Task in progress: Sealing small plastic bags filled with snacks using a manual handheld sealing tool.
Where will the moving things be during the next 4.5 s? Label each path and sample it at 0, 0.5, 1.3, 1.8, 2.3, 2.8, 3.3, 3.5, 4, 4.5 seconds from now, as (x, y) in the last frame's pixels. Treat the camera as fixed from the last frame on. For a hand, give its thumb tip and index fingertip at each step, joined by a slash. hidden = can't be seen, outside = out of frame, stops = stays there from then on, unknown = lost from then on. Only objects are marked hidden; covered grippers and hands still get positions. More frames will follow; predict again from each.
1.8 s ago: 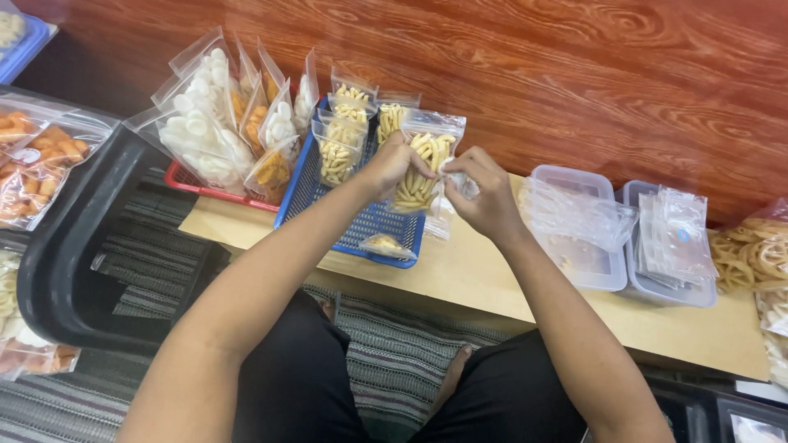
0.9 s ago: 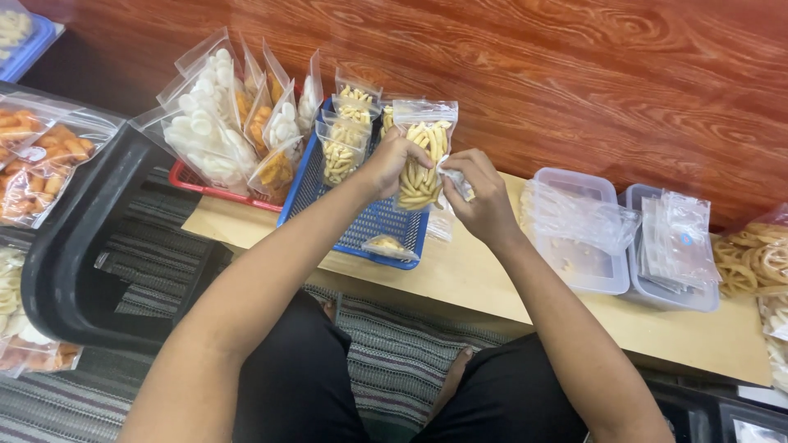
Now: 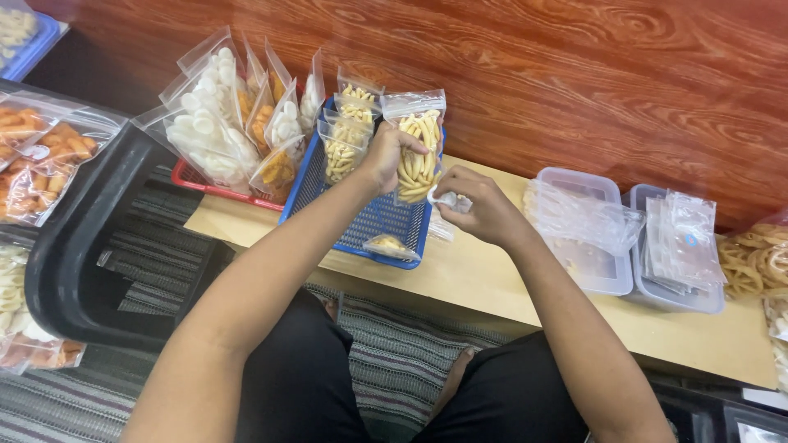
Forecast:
clear zip bag of yellow snack sticks: (416, 149) (417, 153) (427, 161) (428, 164) (427, 163) (432, 171) (427, 186) stops
crumpled white tissue: (451, 199) (442, 192) hidden hidden hidden hidden (440, 169) (439, 180) (447, 169) (451, 170)
left hand: (437, 152)/(425, 121) (430, 158)/(426, 132) (421, 122)/(437, 141) (429, 126)/(434, 140) (425, 119)/(436, 139) (436, 121)/(454, 152) (448, 118)/(462, 147) (447, 112)/(463, 152) (442, 119)/(471, 162) (446, 110)/(476, 151)
right hand: (438, 206)/(431, 198) (434, 195)/(427, 189) (419, 205)/(416, 198) (407, 220)/(414, 224) (406, 203)/(408, 203) (413, 207)/(416, 200) (433, 175)/(433, 168) (430, 182)/(430, 174) (437, 170)/(438, 166) (440, 173)/(440, 160)

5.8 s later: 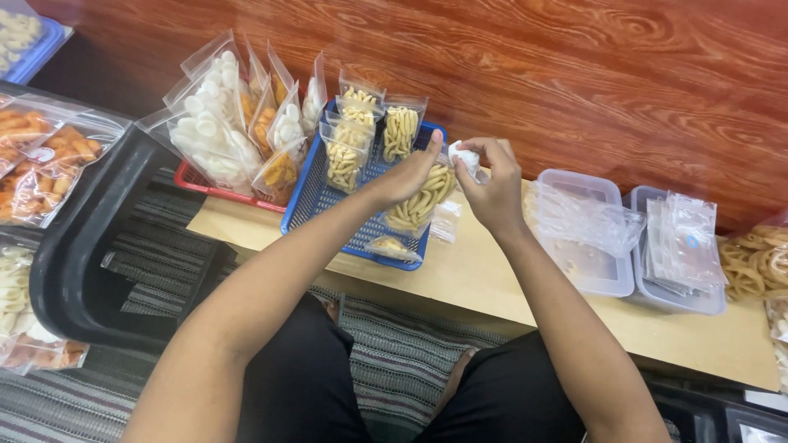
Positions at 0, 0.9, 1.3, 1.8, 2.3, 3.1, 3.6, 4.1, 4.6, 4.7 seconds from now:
clear zip bag of yellow snack sticks: (424, 197) (389, 195) (397, 211) (401, 224) stops
clear zip bag of yellow snack sticks: (401, 129) (401, 129) (401, 129) (401, 129) (401, 129) (393, 128) (410, 124) (456, 134) (489, 143) (489, 153)
crumpled white tissue: (464, 159) (439, 167) (433, 193) (445, 189) (455, 188) (452, 116) (470, 123) (495, 133) (536, 150) (537, 157)
left hand: (443, 131)/(458, 177) (424, 168)/(413, 186) (405, 216)/(411, 202) (402, 228)/(419, 215) (409, 236)/(417, 214) (443, 203)/(424, 217) (424, 176)/(412, 184) (454, 165)/(441, 106) (498, 132)/(493, 123) (502, 148)/(493, 135)
right hand: (454, 159)/(460, 149) (425, 177)/(441, 147) (422, 203)/(425, 175) (435, 196)/(436, 180) (442, 192)/(438, 179) (406, 109)/(410, 95) (428, 114)/(433, 117) (480, 125)/(479, 124) (541, 143)/(545, 124) (538, 155)/(539, 136)

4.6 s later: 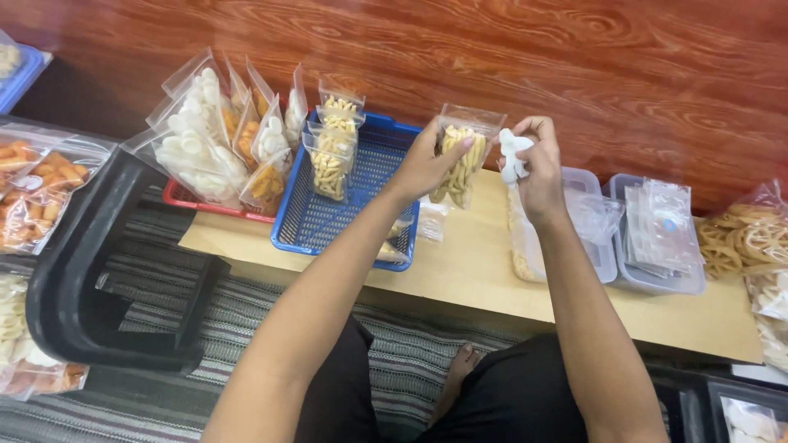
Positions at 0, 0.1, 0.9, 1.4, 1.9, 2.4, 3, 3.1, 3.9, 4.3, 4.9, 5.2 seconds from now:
clear zip bag of yellow snack sticks: (462, 156) (464, 165) (469, 187) (459, 192) (466, 187) (466, 190) (466, 192) (462, 194) (459, 187) (457, 187) (460, 193) (460, 195)
crumpled white tissue: (512, 154) (514, 160) (499, 163) (469, 160) (507, 160) (487, 159) (488, 159) (482, 165) (495, 167) (493, 170) (496, 174) (488, 171)
left hand: (471, 139)/(466, 128) (478, 154)/(468, 141) (486, 183)/(471, 144) (484, 184)/(476, 148) (492, 194)/(484, 154) (489, 196)/(495, 161) (490, 199)/(496, 157) (489, 197)/(496, 156) (485, 186)/(484, 142) (480, 192)/(476, 165) (485, 191)/(479, 166) (486, 201)/(484, 174)
right hand: (517, 147)/(519, 126) (516, 158)/(515, 138) (492, 164)/(489, 149) (473, 168)/(466, 152) (503, 162)/(508, 152) (479, 161)/(485, 154) (479, 162)/(485, 156) (476, 166)/(481, 159) (489, 169)/(492, 158) (489, 170)/(491, 161) (491, 174)/(492, 168) (485, 174)/(483, 166)

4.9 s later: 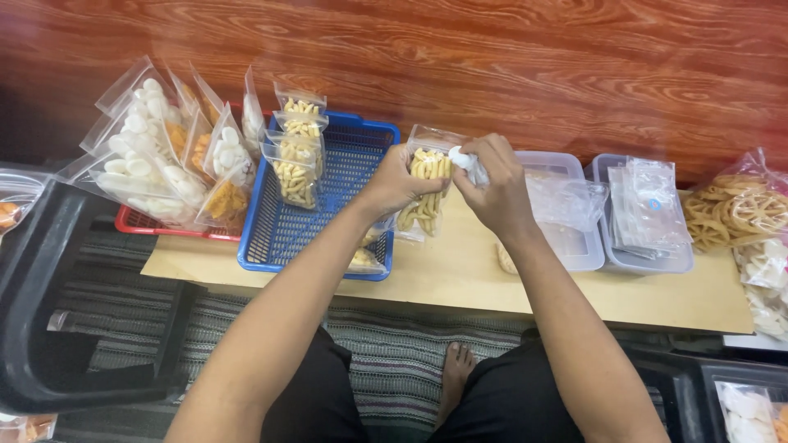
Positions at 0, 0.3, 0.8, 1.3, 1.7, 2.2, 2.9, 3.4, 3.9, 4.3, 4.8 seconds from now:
crumpled white tissue: (465, 162) (458, 160) (463, 161) (439, 159) (461, 155) (437, 148) (436, 162) (431, 173) (452, 161) (442, 174) (456, 160)
left hand: (455, 180)/(449, 156) (458, 190)/(455, 164) (462, 183)/(460, 158) (457, 191)/(455, 163) (467, 182)/(465, 151) (455, 188)/(453, 166) (451, 192)/(453, 171) (449, 188)/(446, 151) (451, 188)/(448, 152) (427, 173)/(442, 141) (422, 161)/(431, 141)
right hand: (461, 163)/(461, 156) (455, 163)/(452, 155) (460, 162)/(459, 152) (439, 164)/(433, 154) (457, 158)/(457, 148) (431, 151)/(439, 144) (434, 167)/(429, 155) (428, 179)/(424, 171) (443, 163)/(446, 153) (433, 180)/(436, 169) (449, 163)/(450, 152)

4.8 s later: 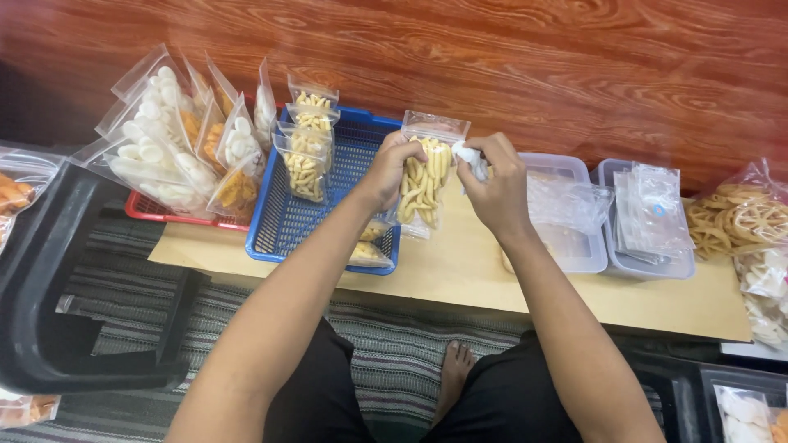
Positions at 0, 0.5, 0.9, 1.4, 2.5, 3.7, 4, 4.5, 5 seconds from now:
crumpled white tissue: (468, 156) (464, 168) (461, 163) (449, 187) (439, 180) (418, 192) (415, 200) (411, 197) (406, 210)
left hand: (434, 157)/(443, 138) (429, 161)/(435, 145) (428, 155)/(430, 142) (417, 144)/(418, 130) (431, 147)/(434, 122) (424, 132)/(442, 116) (427, 129)/(445, 110) (419, 116)/(442, 117) (416, 111)/(440, 114)
right hand: (461, 159)/(463, 148) (454, 172)/(455, 160) (454, 165)/(453, 154) (436, 189)/(434, 181) (435, 183)/(431, 171) (423, 198)/(412, 187) (417, 204)/(405, 195) (416, 203)/(406, 192) (412, 215)/(400, 205)

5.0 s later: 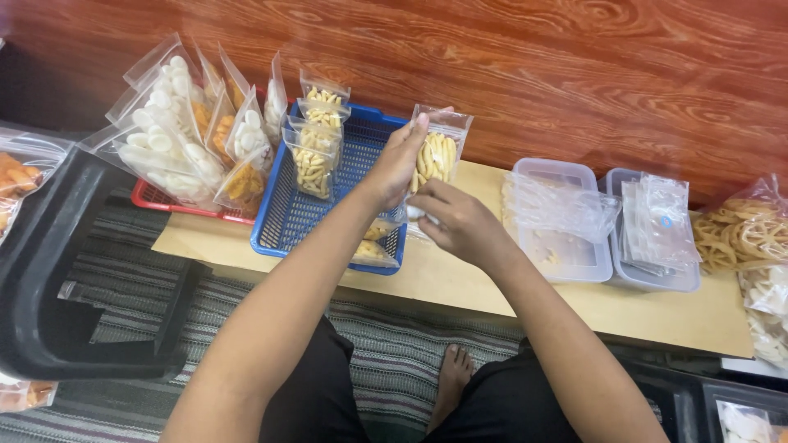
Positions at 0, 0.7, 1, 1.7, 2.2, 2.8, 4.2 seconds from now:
crumpled white tissue: (415, 210) (416, 222) (420, 211) (426, 215) (433, 215) (452, 216) (455, 208)
left hand: (431, 111)/(454, 115) (421, 108)/(443, 114) (419, 112)/(440, 121) (415, 106)/(437, 119) (413, 106)/(437, 120) (412, 105)/(435, 118) (408, 105)/(429, 115)
right hand: (421, 215)/(410, 205) (420, 227)/(407, 219) (425, 218)/(412, 208) (433, 221)/(420, 209) (438, 219)/(426, 209) (449, 219)/(436, 210) (455, 213)/(444, 206)

